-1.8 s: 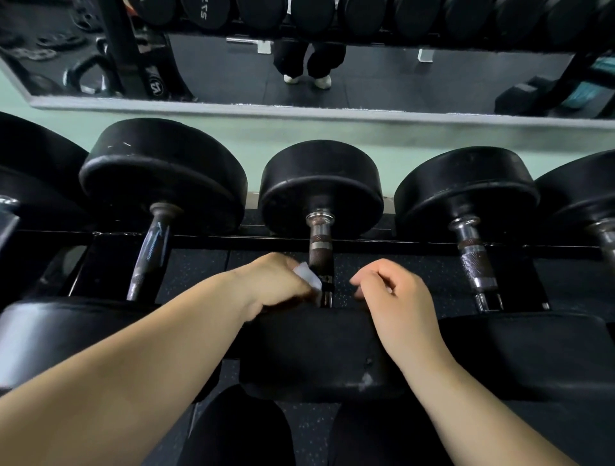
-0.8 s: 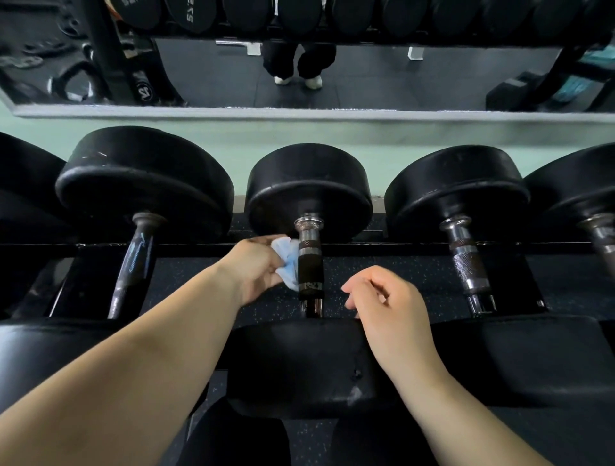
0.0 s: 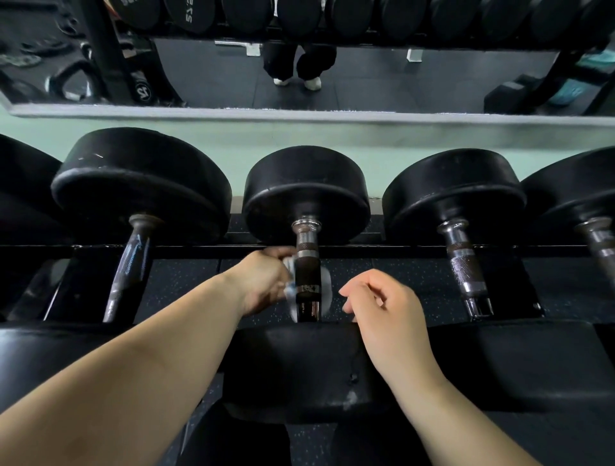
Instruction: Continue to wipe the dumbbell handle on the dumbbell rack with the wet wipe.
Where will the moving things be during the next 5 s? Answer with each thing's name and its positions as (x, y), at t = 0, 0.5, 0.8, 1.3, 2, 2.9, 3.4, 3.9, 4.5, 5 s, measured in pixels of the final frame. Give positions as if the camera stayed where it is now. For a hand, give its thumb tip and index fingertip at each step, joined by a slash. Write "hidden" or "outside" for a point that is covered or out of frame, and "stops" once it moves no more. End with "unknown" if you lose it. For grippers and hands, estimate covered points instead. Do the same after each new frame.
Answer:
white and blue wet wipe: (300, 288) (294, 270) (284, 272) (269, 250) hidden outside (197, 266) (154, 238) (121, 281) (130, 285)
left hand: (282, 290)/(309, 260) (285, 282)/(298, 247) (276, 266)/(284, 238) (259, 236)/(267, 193) unknown
right hand: (352, 289)/(338, 300) (352, 285)/(337, 294) (353, 289)/(337, 301) (284, 213)/(270, 209) unknown

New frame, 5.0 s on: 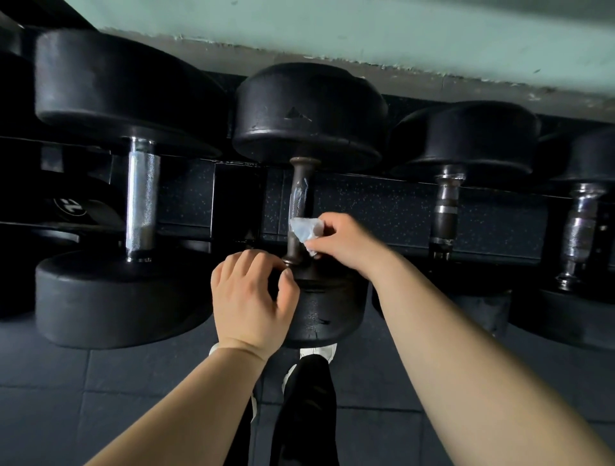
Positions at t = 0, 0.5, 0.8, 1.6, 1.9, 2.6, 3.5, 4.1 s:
white and blue wet wipe: (307, 230) (323, 205) (323, 187) (299, 186) (291, 209) (301, 243) (271, 189) (303, 199)
left hand: (282, 268)/(280, 272) (281, 267)/(279, 271) (281, 266)/(279, 272) (284, 268)/(282, 271) (283, 268)/(281, 272) (298, 262)/(261, 192) (269, 185)/(265, 188) (297, 194)/(306, 198)
right hand: (306, 245)/(309, 240) (315, 215)/(316, 217) (311, 200)/(311, 202) (303, 188)/(304, 190) (296, 210)/(298, 212) (300, 249)/(301, 253) (342, 251)/(331, 263) (343, 255)/(327, 264)

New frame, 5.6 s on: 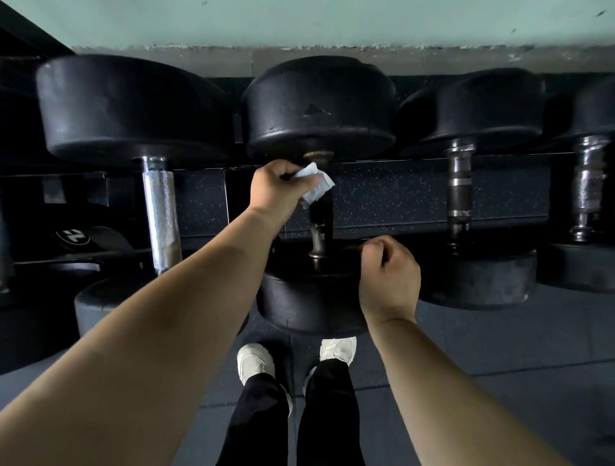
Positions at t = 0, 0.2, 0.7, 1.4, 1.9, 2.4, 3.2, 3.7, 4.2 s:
white and blue wet wipe: (315, 183) (319, 225) (316, 196) (318, 214) (268, 264) (145, 309) (191, 199) (174, 194) (170, 180)
left hand: (321, 176)/(310, 176) (331, 224)/(317, 220) (316, 189)/(312, 186) (320, 209)/(310, 217) (258, 252)/(259, 246) (135, 301)/(85, 295) (126, 288)/(131, 296) stops
right hand: (377, 244)/(362, 260) (379, 244)/(358, 250) (379, 245)/(358, 254) (379, 245)/(360, 254) (369, 229)/(356, 232) (128, 319)/(113, 299) (183, 190)/(199, 182) (163, 179)/(167, 177) (157, 166)/(161, 163)

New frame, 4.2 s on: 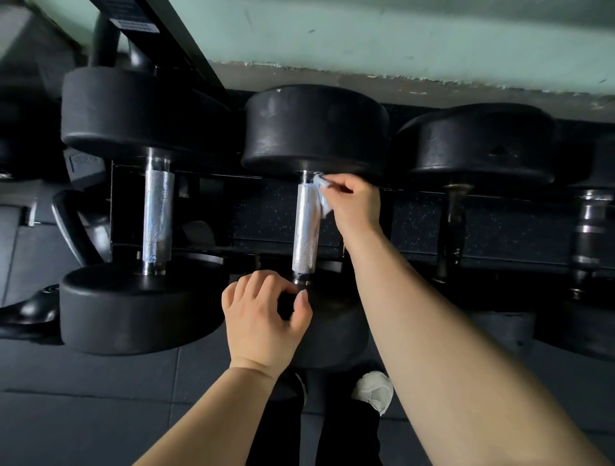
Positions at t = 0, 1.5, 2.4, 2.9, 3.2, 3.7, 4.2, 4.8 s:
white and blue wet wipe: (323, 193) (310, 180) (300, 187) (293, 254) (299, 196) (302, 198) (301, 214) (276, 259)
left hand: (297, 288)/(289, 293) (297, 286)/(289, 292) (297, 287)/(291, 292) (299, 287)/(289, 293) (298, 287)/(288, 293) (298, 289)/(288, 292) (298, 289)/(288, 293) (271, 254)/(265, 253)
right hand: (318, 181)/(316, 177) (312, 195)/(306, 190) (304, 203)/(298, 204) (296, 251)/(295, 250) (303, 206)/(302, 207) (306, 210)/(298, 205) (306, 220)/(299, 218) (302, 257)/(290, 242)

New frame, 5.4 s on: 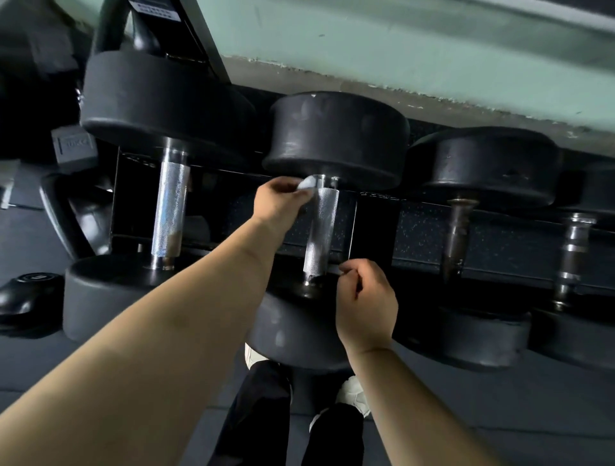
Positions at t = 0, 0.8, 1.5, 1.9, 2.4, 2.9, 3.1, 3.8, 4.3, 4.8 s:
white and blue wet wipe: (307, 186) (310, 204) (302, 247) (304, 245) (310, 217) (303, 237) (302, 234) (329, 253) (316, 260) (254, 315)
left hand: (314, 187)/(310, 186) (310, 211)/(307, 202) (301, 250)/(301, 241) (302, 255)/(311, 239) (304, 230)/(336, 204) (294, 254)/(321, 236) (300, 241)/(315, 220) (325, 260)/(335, 258) (316, 251)/(325, 245) (242, 310)/(243, 320)
right hand: (354, 270)/(337, 265) (352, 274)/(336, 274) (350, 273)/(336, 273) (351, 273)/(336, 275) (350, 274)/(335, 276) (350, 271)/(335, 275) (350, 273)/(334, 278) (352, 272)/(338, 278) (359, 267)/(344, 278) (311, 277)/(301, 272)

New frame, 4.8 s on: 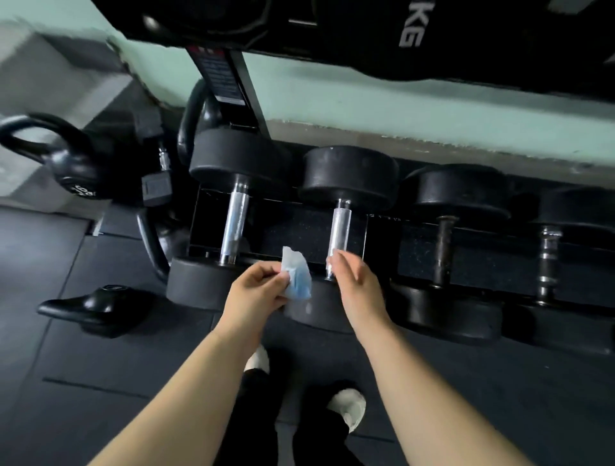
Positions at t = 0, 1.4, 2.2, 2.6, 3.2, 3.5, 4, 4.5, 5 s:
white and blue wet wipe: (296, 274) (247, 239) (242, 235) (246, 222) (244, 222) (220, 219) (220, 256) (231, 226) (230, 202)
left hand: (288, 273)/(290, 273) (200, 251)/(207, 261) stops
right hand: (330, 254)/(324, 256) (247, 235)/(243, 231) (243, 237)/(239, 230) (247, 220)/(243, 221) (247, 223)/(245, 220) (223, 223)/(227, 231) (224, 253)/(227, 258) (233, 225)/(230, 229) (232, 210)/(232, 215)

